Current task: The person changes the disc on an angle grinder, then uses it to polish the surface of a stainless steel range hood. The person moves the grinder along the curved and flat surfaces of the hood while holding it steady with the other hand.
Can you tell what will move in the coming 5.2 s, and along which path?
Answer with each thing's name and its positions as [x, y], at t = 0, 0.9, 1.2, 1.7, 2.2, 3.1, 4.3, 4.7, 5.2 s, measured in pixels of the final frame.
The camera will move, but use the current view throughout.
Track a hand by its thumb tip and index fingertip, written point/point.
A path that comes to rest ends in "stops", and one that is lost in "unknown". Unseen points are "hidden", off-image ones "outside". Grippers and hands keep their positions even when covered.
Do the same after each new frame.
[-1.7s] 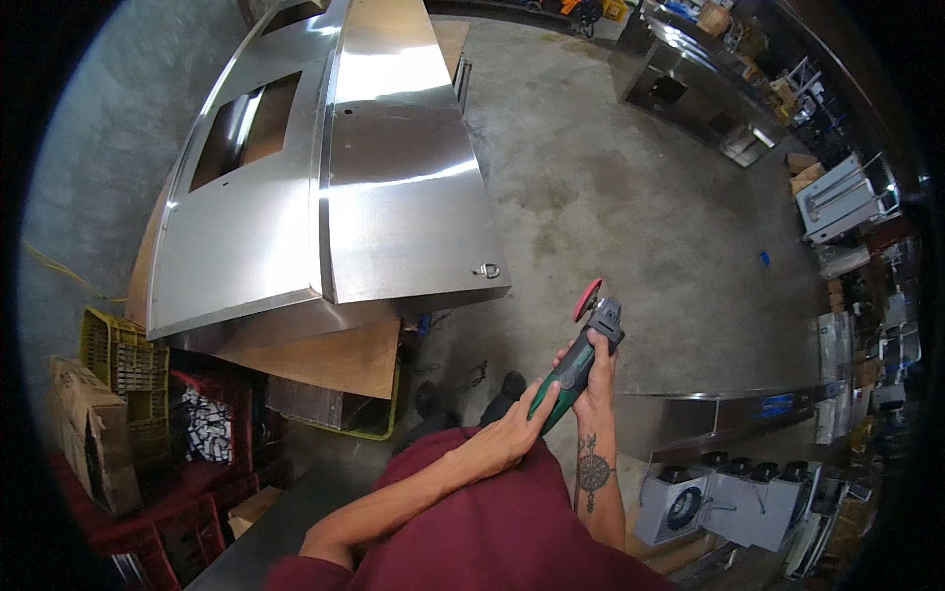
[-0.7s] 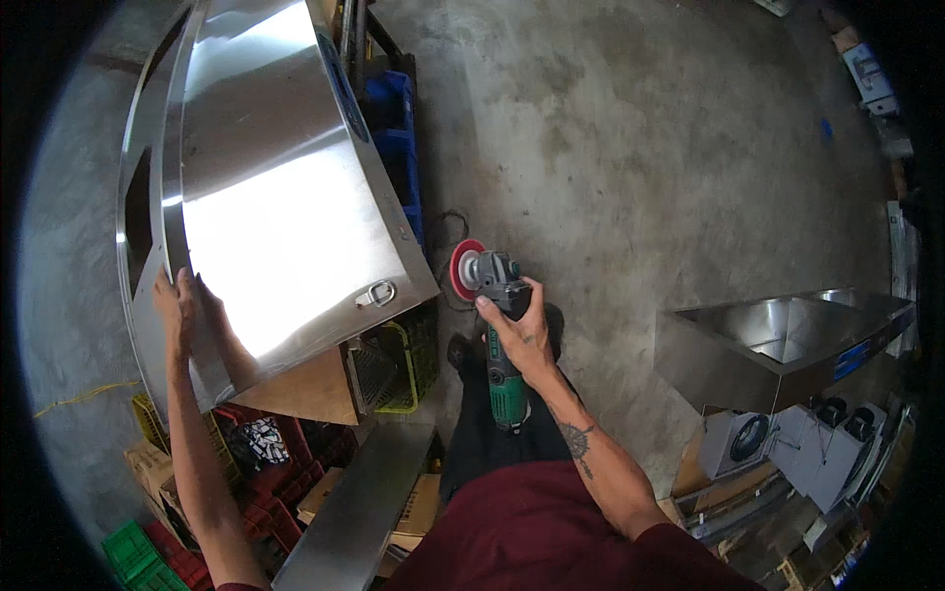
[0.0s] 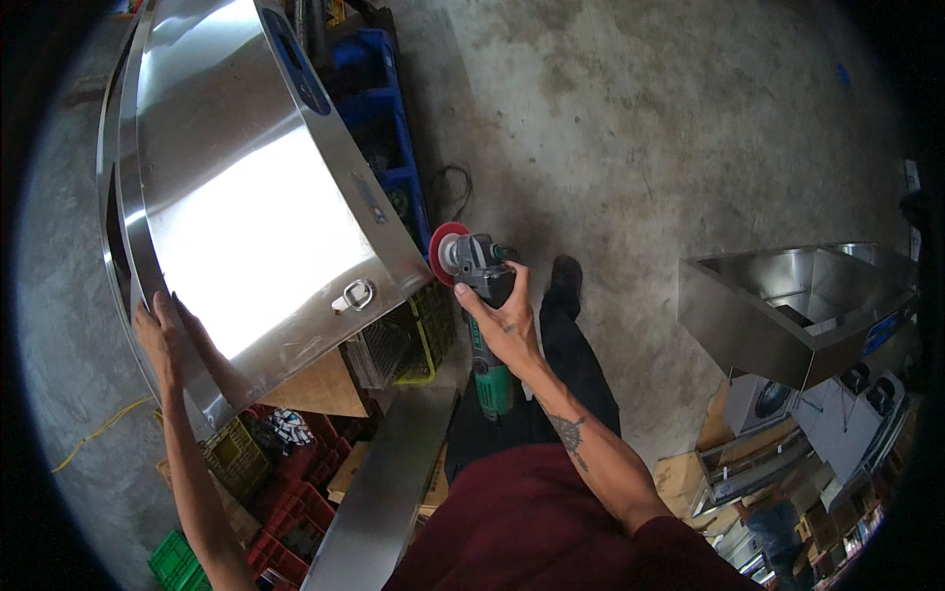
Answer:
right hand: [462, 288]/[494, 264] [458, 294]/[491, 272] [458, 294]/[489, 269] [452, 302]/[485, 272] [452, 302]/[488, 271] [451, 306]/[487, 271] [460, 313]/[501, 256] [456, 319]/[499, 258] [452, 320]/[498, 260]

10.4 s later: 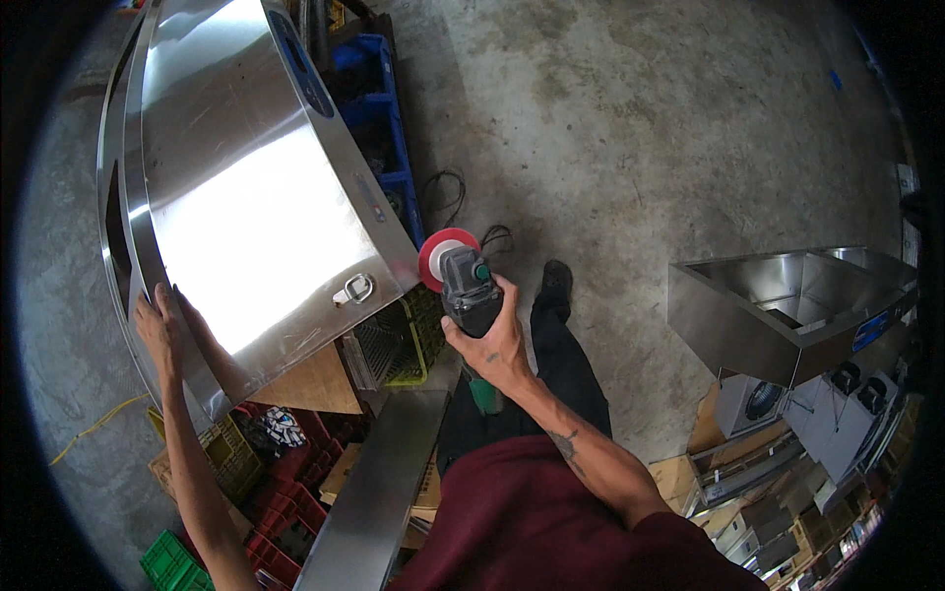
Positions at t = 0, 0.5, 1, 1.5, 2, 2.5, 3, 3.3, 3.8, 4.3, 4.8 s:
green and black angle grinder with red disc: [474, 310] [475, 314] [471, 320] [478, 301] [469, 310] [467, 308] [467, 314] [465, 316] [463, 318] [510, 303] [555, 306]
left hand: [159, 289]/[139, 292] [159, 289]/[140, 291] [161, 289]/[143, 292] [158, 289]/[139, 291] [159, 289]/[140, 291] [160, 290]/[141, 292] [160, 289]/[142, 290] [160, 290]/[141, 291] [160, 289]/[143, 291] [217, 288]/[205, 266] [424, 329]/[424, 297]
right hand: [445, 324]/[488, 273] [445, 329]/[490, 275] [442, 337]/[487, 280] [453, 307]/[493, 263] [441, 323]/[485, 272] [440, 318]/[485, 271] [436, 326]/[482, 277] [433, 328]/[480, 279] [432, 331]/[478, 281] [487, 301]/[523, 271] [535, 298]/[571, 276]

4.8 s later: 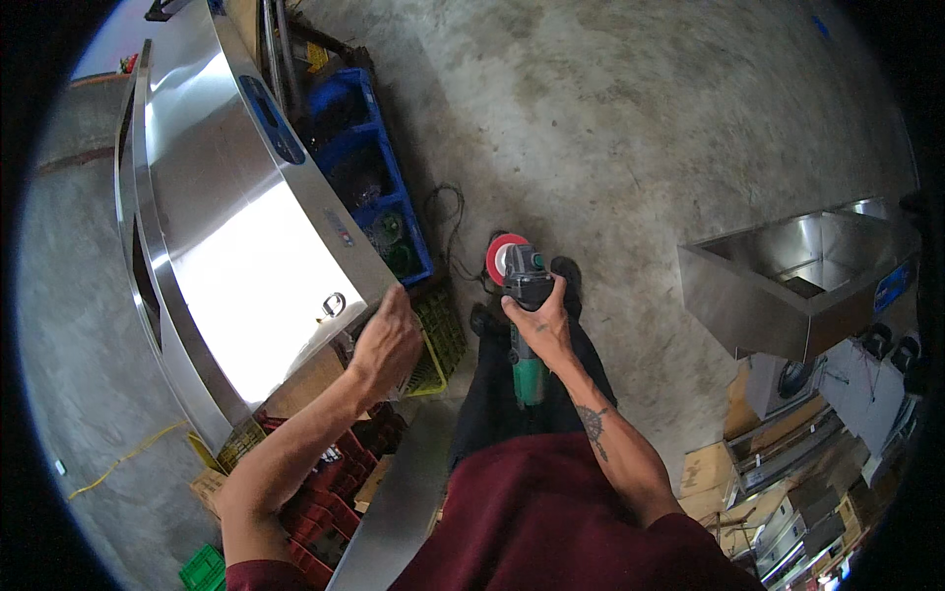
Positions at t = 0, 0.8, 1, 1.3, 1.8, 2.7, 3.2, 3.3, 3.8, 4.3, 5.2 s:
green and black angle grinder with red disc: [527, 304] [507, 371] [488, 396] [450, 397] [405, 361] [401, 351] [403, 348] [405, 347] [405, 347] [405, 346] [414, 338]
left hand: [405, 338]/[404, 309] [247, 419]/[225, 408] [242, 419]/[225, 417] [241, 424]/[224, 428] [236, 414]/[218, 421] [232, 416]/[214, 425] stops
right hand: [504, 299]/[543, 273] [515, 347]/[507, 336] [493, 374]/[499, 360] [450, 379]/[482, 365] [393, 342]/[435, 331] [388, 330]/[433, 320] [388, 331]/[435, 316] [392, 327]/[438, 314] [393, 327]/[434, 314] [394, 325]/[437, 312] [410, 314]/[444, 308]

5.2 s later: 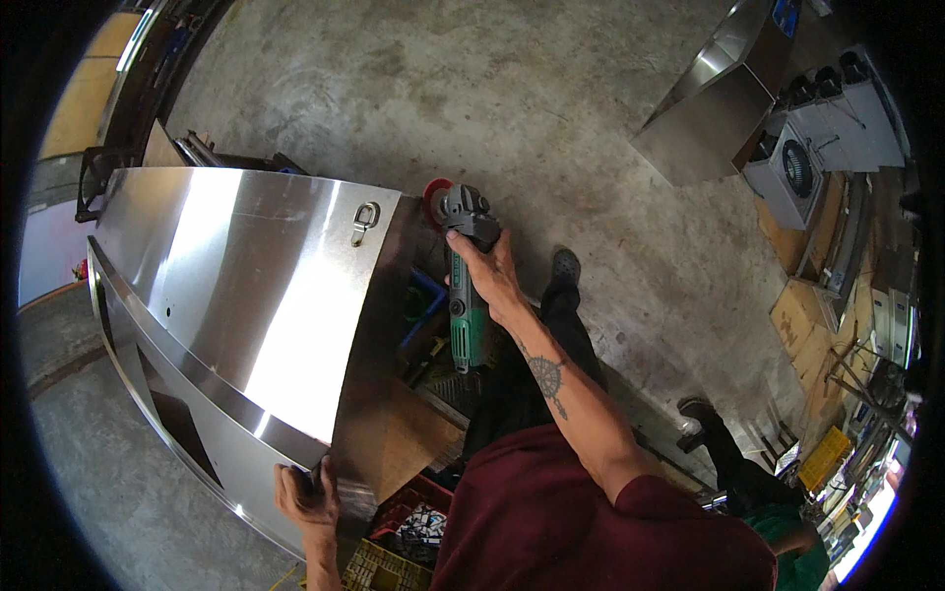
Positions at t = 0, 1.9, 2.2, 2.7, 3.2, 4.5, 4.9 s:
green and black angle grinder with red disc: [467, 266] [460, 271] [469, 265] [470, 261] [461, 264] [530, 187] [503, 147]
left hand: [321, 458]/[305, 477] [318, 462]/[302, 482] [317, 459]/[303, 477] [316, 457]/[301, 476] [318, 457]/[302, 477] [334, 466]/[306, 486] [284, 506]/[282, 502]
right hand: [451, 234]/[477, 233] [440, 246]/[466, 233] [451, 240]/[480, 233] [452, 233]/[480, 228] [439, 240]/[469, 222] [515, 179]/[520, 181] [494, 153]/[491, 135]

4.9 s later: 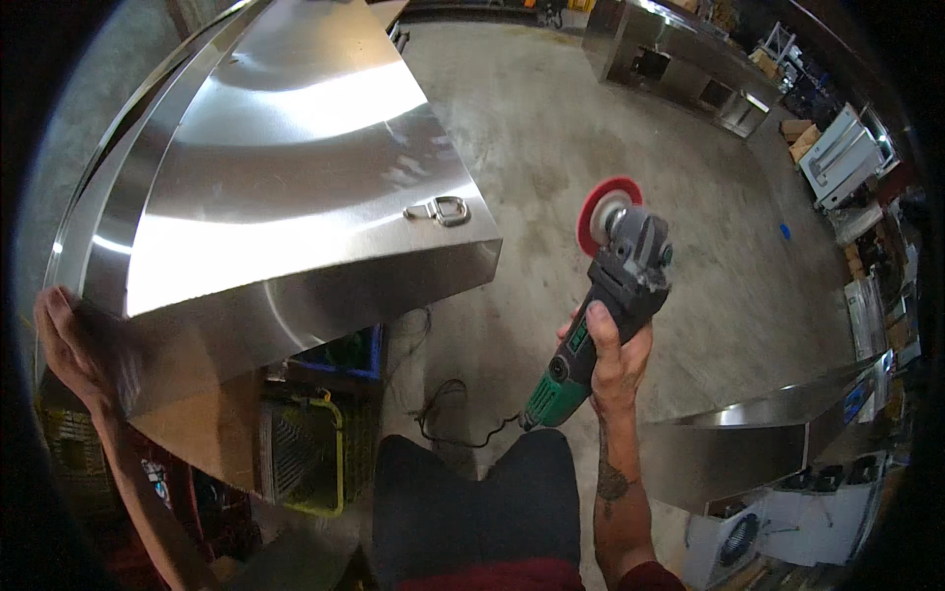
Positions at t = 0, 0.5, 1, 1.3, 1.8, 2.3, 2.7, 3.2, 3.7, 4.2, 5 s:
green and black angle grinder with red disc: [602, 313] [559, 333] [540, 323] [537, 317] [509, 323] [547, 317] [538, 325] [530, 326] [482, 330] [465, 325] [537, 325]
left hand: [63, 298]/[69, 296] [53, 235]/[50, 211] [59, 245]/[62, 218] [61, 241]/[62, 215] [60, 244]/[61, 215] [60, 241]/[61, 216] [62, 237]/[64, 214] [59, 246]/[62, 220] [61, 254]/[71, 238] [62, 251]/[70, 232] [62, 244]/[67, 225]
right hand: [596, 308]/[599, 294] [526, 332]/[574, 307] [504, 324]/[561, 307] [501, 318]/[555, 304] [468, 329]/[531, 309] [512, 317]/[562, 304] [503, 324]/[552, 310] [492, 327]/[546, 311] [439, 336]/[503, 315] [422, 333]/[489, 310] [500, 327]/[551, 313]

